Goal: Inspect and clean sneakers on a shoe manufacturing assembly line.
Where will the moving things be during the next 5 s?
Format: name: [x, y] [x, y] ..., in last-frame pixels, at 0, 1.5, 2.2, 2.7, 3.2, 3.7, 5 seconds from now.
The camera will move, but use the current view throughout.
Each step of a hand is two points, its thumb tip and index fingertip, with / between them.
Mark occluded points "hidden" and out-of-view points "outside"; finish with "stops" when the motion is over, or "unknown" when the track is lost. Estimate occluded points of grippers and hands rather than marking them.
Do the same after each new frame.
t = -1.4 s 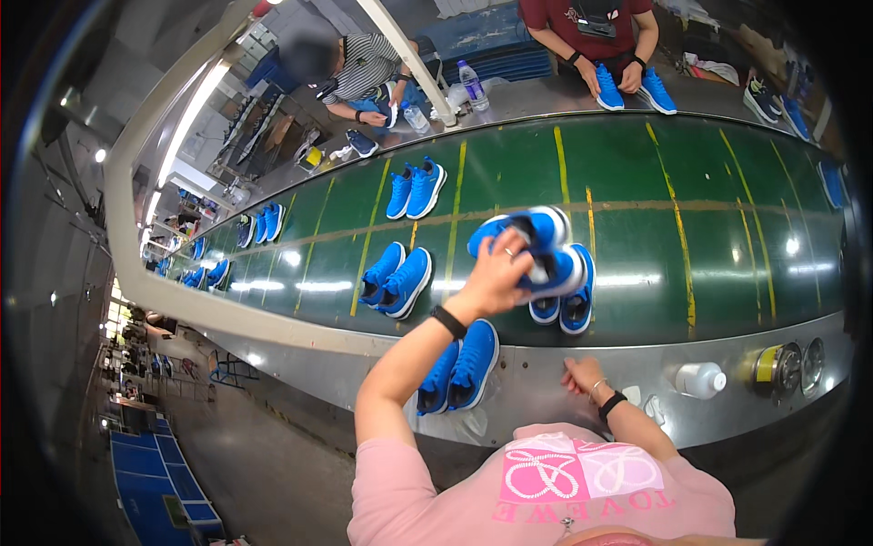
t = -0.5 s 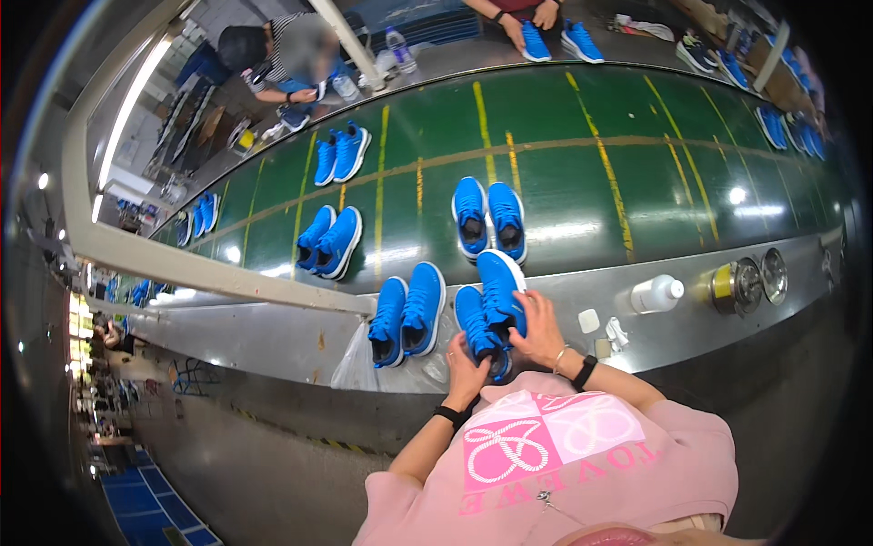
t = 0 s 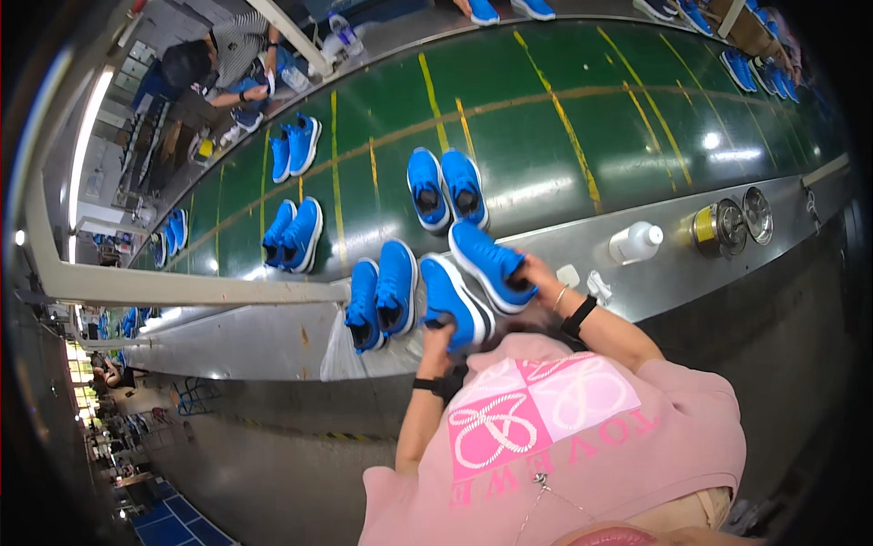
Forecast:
blue sneaker with white sole: [453, 300] [466, 249] [466, 238] [478, 233] [486, 235] [494, 240] [490, 254]
blue sneaker with white sole: [491, 268] [538, 224] [539, 213] [544, 213] [540, 225] [532, 230] [525, 242]
left hand: [456, 326]/[445, 306] [475, 282]/[447, 239] [468, 278]/[444, 242] [470, 284]/[463, 243] [486, 278]/[470, 240] [466, 257]/[484, 264] [481, 287]/[480, 281]
right hand: [511, 276]/[502, 254] [554, 242]/[539, 231] [560, 245]/[563, 206] [575, 250]/[567, 212] [559, 254]/[559, 213] [559, 222]/[546, 223] [555, 264]/[551, 260]

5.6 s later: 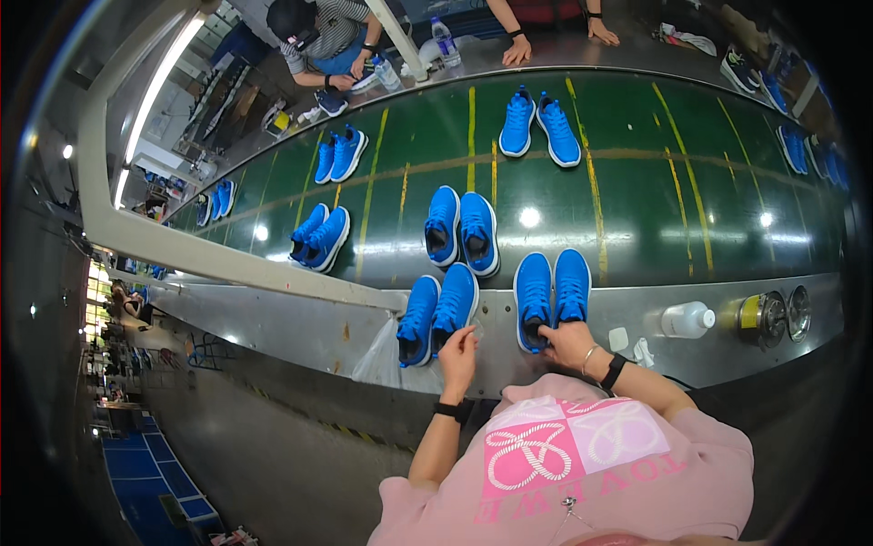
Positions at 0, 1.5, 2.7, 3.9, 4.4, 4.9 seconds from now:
blue sneaker with white sole: [533, 298] [612, 199] stops
blue sneaker with white sole: [572, 292] [641, 210] stops
blue sneaker with white sole: [417, 319] [426, 314] [535, 298] [539, 300] [515, 302] [504, 310]
blue sneaker with white sole: [454, 303] [461, 307] [575, 308] [592, 303] [585, 273] [571, 274]
left hand: [470, 335]/[473, 327] [455, 345]/[443, 340] [567, 335]/[561, 325] [536, 316]/[525, 284] [524, 327]/[533, 306] [516, 337]/[526, 315]
right hand: [545, 352]/[544, 335] [548, 194]/[522, 174] [586, 304]/[584, 292] [611, 318]/[609, 299] [602, 301]/[575, 292] [595, 300]/[572, 292]

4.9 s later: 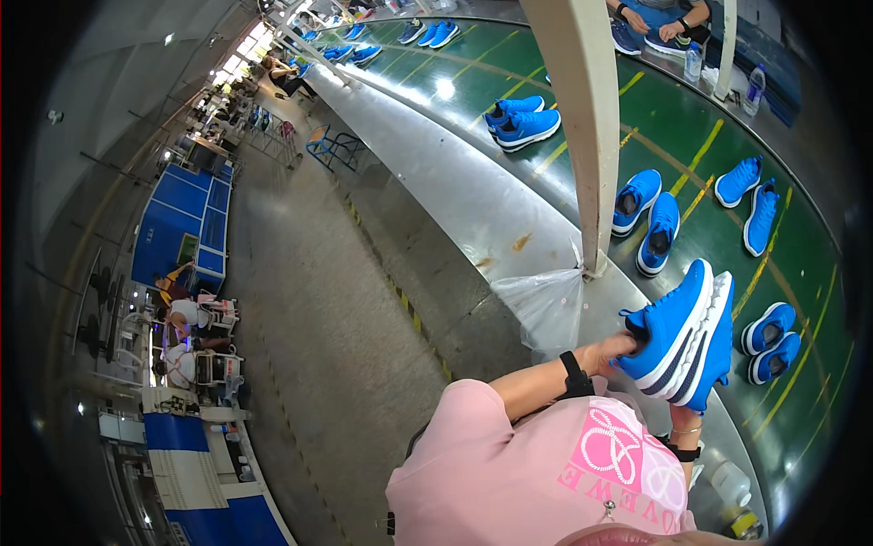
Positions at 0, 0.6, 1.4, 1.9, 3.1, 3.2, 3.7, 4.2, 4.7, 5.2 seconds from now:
blue sneaker with white sole: [667, 325] [660, 339] [652, 339] [655, 338] [688, 329] [689, 331] [664, 345] [665, 347] [668, 350] [676, 349]
blue sneaker with white sole: [709, 344] [703, 362] [718, 382] [722, 383] [760, 383] [756, 382] [719, 375] [711, 377] [721, 381] [733, 386]
left hand: [647, 351]/[664, 342] [641, 362]/[657, 351] [628, 355]/[639, 358] [629, 354]/[640, 346] [654, 349]/[685, 317] [657, 352]/[687, 321] [654, 352]/[665, 319] [650, 325]/[652, 320] [664, 361]/[668, 331] [666, 364]/[677, 327]
right hand: [701, 379]/[692, 356] [694, 388]/[689, 367] [694, 401]/[688, 382] [688, 409]/[693, 392] [701, 411]/[732, 393] [698, 408]/[728, 392] [690, 395]/[711, 386] [705, 391]/[706, 384] [695, 387]/[710, 374] [693, 395]/[719, 381]

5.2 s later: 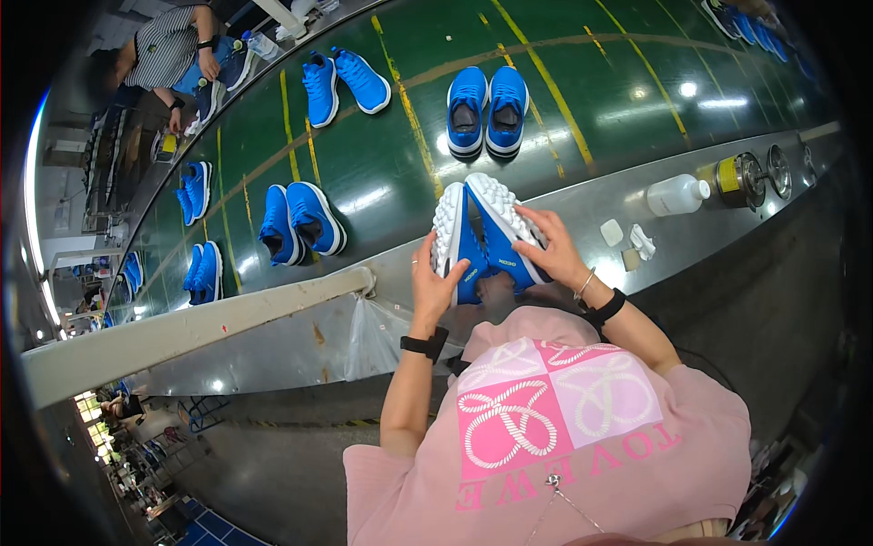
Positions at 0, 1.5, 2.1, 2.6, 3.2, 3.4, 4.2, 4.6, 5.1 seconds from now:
blue sneaker with white sole: [457, 243] [486, 225] [481, 211] [490, 211] [481, 205] [491, 208] [498, 199] [499, 223] [507, 242]
blue sneaker with white sole: [505, 229] [549, 220] [562, 247] [562, 247] [562, 247] [562, 247] [562, 247] [562, 247] [564, 216]
small white square cleaning pad: [611, 232] [611, 232] [613, 226] [543, 212] [522, 204] [531, 215] [539, 211] [591, 205] [613, 217]
left hand: [466, 264]/[433, 233] [461, 219]/[489, 214] [468, 201]/[460, 202] [490, 199]/[463, 216] [492, 197]/[457, 210] [500, 198]/[460, 206] [514, 195]/[468, 197] [489, 219]/[478, 215] [494, 257]/[481, 240]
right hand: [516, 248]/[518, 206] [550, 215]/[528, 219] [614, 227]/[625, 214] [548, 218]/[558, 215] [525, 209]/[533, 205] [532, 219]/[540, 215] [541, 214]/[551, 213] [586, 201]/[591, 191] [583, 248]/[578, 235]

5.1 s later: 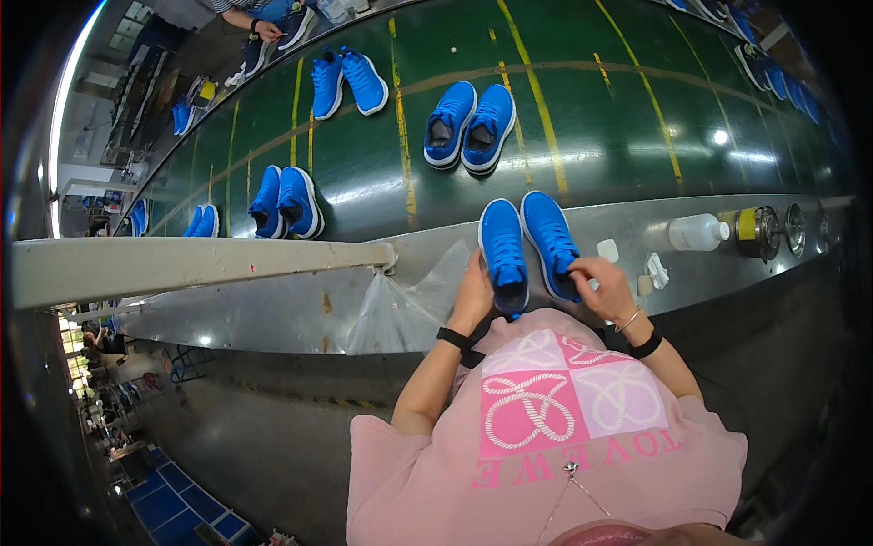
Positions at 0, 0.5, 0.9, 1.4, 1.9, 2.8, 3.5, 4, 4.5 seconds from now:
blue sneaker with white sole: [449, 123] [449, 123] [449, 123] [448, 105] [447, 111] [431, 135] stops
blue sneaker with white sole: [488, 127] [488, 127] [488, 127] [486, 118] [488, 106] [472, 126] stops
blue sneaker with white sole: [503, 255] [516, 249] [586, 126] [600, 114] [602, 115] [617, 131] [581, 122] [568, 98] [559, 100]
blue sneaker with white sole: [552, 243] [562, 232] [627, 117] [629, 99] [630, 102] [637, 111] [620, 115] [607, 106] [593, 105]
blue sneaker with white sole: [364, 81] [364, 81] [364, 81] [364, 81] [364, 81] [365, 90] [374, 107] [563, 51] [528, 230]
blue sneaker with white sole: [326, 86] [326, 86] [326, 86] [326, 86] [326, 86] [323, 93] [342, 78] [563, 102] [581, 248]
left hand: [487, 269]/[477, 249] [494, 271]/[495, 253] [466, 210]/[467, 193] [460, 149]/[460, 117] [464, 128]/[457, 115] [348, 66]/[327, 66] [357, 82]/[347, 73] [532, 67]/[544, 61] [543, 289]/[558, 287]
right hand: [577, 277]/[575, 263] [550, 301]/[549, 281] [601, 176]/[613, 154] [603, 141]/[613, 128] [605, 143]/[615, 129] [610, 154]/[620, 140] [590, 147]/[604, 134] [609, 146]/[616, 136] [569, 271]/[571, 245]

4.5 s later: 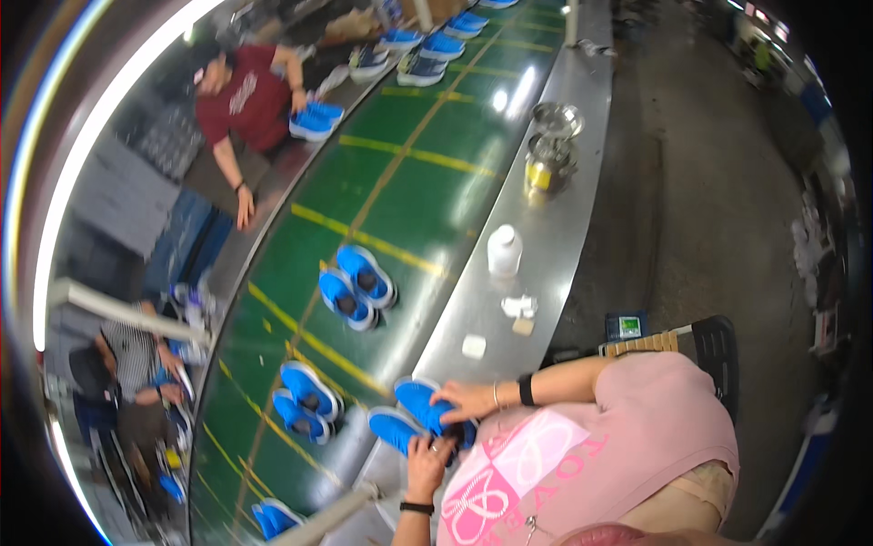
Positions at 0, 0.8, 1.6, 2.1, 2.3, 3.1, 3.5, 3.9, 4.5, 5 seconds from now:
blue sneaker with white sole: [396, 430] [417, 428] [402, 421] [418, 418] [428, 416] [402, 427] [410, 431] stops
blue sneaker with white sole: [431, 407] [438, 383] [410, 378] [431, 375] [441, 377] [421, 393] [428, 385] [427, 386] [424, 389] hidden
small white square cleaning pad: [473, 347] [473, 347] [473, 347] [473, 347] [473, 347] [473, 339] [480, 337] [447, 363] [445, 364] [440, 364]
left hand: [445, 451]/[453, 439] [429, 451]/[416, 441] [412, 442]/[409, 428] [427, 431]/[428, 421] [439, 430]/[434, 421] [441, 410]/[402, 401] [476, 399]/[424, 382] [476, 399]/[423, 384] [475, 397]/[416, 384] unknown
right hand: [446, 424]/[433, 404] [454, 383]/[440, 379] [432, 386]/[416, 386] [448, 378]/[440, 384] [458, 381]/[449, 386] [480, 333]/[468, 318] [482, 332]/[481, 320] [453, 354]/[453, 349] [444, 356]/[444, 345] [436, 350]/[444, 347]

